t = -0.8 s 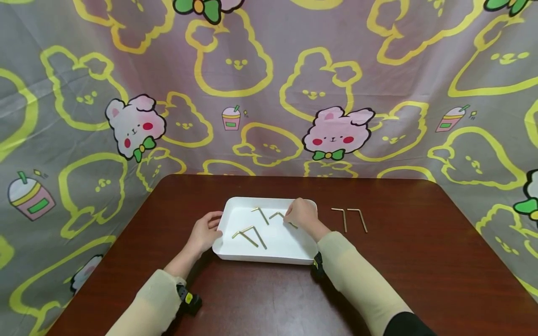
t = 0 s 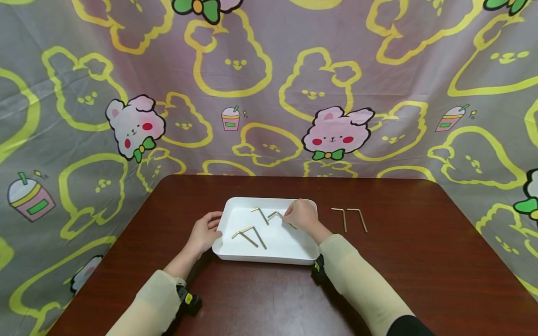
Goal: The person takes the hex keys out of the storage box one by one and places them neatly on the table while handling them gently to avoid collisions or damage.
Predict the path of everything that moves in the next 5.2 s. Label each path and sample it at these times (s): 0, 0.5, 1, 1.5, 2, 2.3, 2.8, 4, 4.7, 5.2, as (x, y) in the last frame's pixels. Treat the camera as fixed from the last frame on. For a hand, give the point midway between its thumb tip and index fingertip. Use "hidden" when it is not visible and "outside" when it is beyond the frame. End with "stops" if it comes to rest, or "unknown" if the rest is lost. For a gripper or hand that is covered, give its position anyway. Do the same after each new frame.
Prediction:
gold hex key: (282, 217) (283, 207) (300, 199) (328, 198) (354, 202) (369, 206) (381, 211) (379, 217) stops
right hand: (285, 220) (284, 209) (300, 202) (330, 201) (356, 204) (371, 208) (384, 215) (381, 224) (363, 204) (318, 192)

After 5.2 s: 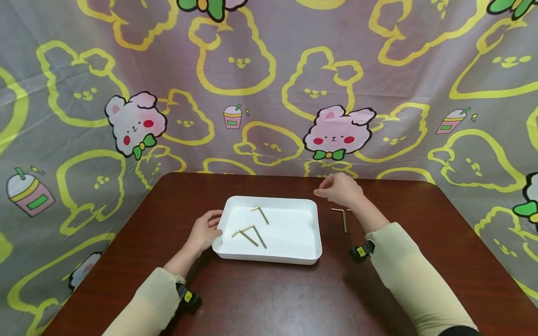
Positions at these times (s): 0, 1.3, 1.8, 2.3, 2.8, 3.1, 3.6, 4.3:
right hand: (319, 193) (262, 211) (262, 215) (264, 218) stops

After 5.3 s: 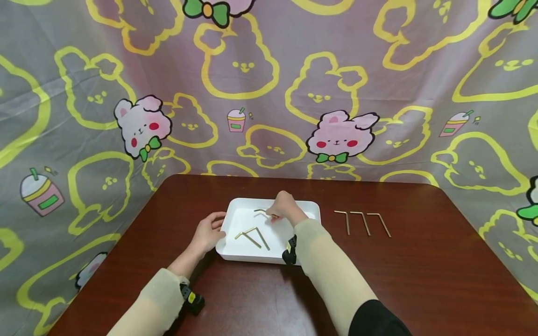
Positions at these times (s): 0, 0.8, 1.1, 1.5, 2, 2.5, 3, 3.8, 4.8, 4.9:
gold hex key: (266, 212) (282, 196) (295, 187) (329, 180) (378, 189) (402, 207) (398, 217) (398, 221) stops
right hand: (271, 215) (285, 201) (299, 193) (332, 185) (383, 195) (406, 214) (403, 226) stops

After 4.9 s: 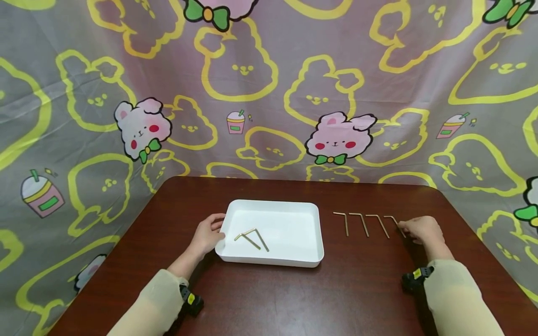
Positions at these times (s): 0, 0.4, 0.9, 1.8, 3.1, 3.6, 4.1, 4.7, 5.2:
right hand: (402, 230) (390, 206) (341, 188) (267, 203) (250, 228) (252, 232) (253, 232) (253, 231) (252, 225)

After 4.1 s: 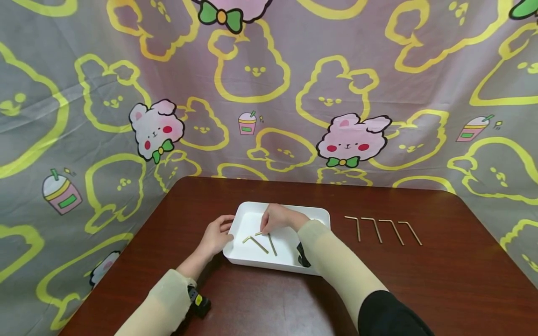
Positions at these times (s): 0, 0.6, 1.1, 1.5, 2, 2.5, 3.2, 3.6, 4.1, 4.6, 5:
gold hex key: (271, 241) (270, 240) (271, 237) (273, 229) (285, 219) (308, 209) (350, 215) (374, 225) (383, 242) (378, 259) (382, 261)
right hand: (262, 234) (263, 233) (262, 227) (265, 217) (278, 207) (301, 199) (344, 206) (369, 214) (378, 230) (370, 246) (373, 247)

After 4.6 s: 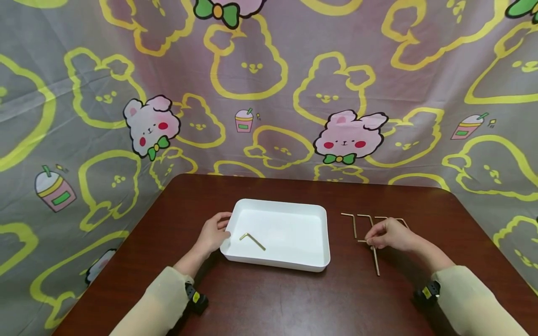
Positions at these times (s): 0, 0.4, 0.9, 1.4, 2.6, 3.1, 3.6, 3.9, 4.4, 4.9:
right hand: (367, 243) (370, 244) (371, 246) (371, 244) (318, 205) (280, 210) (262, 219) (254, 223) (246, 231) (245, 234)

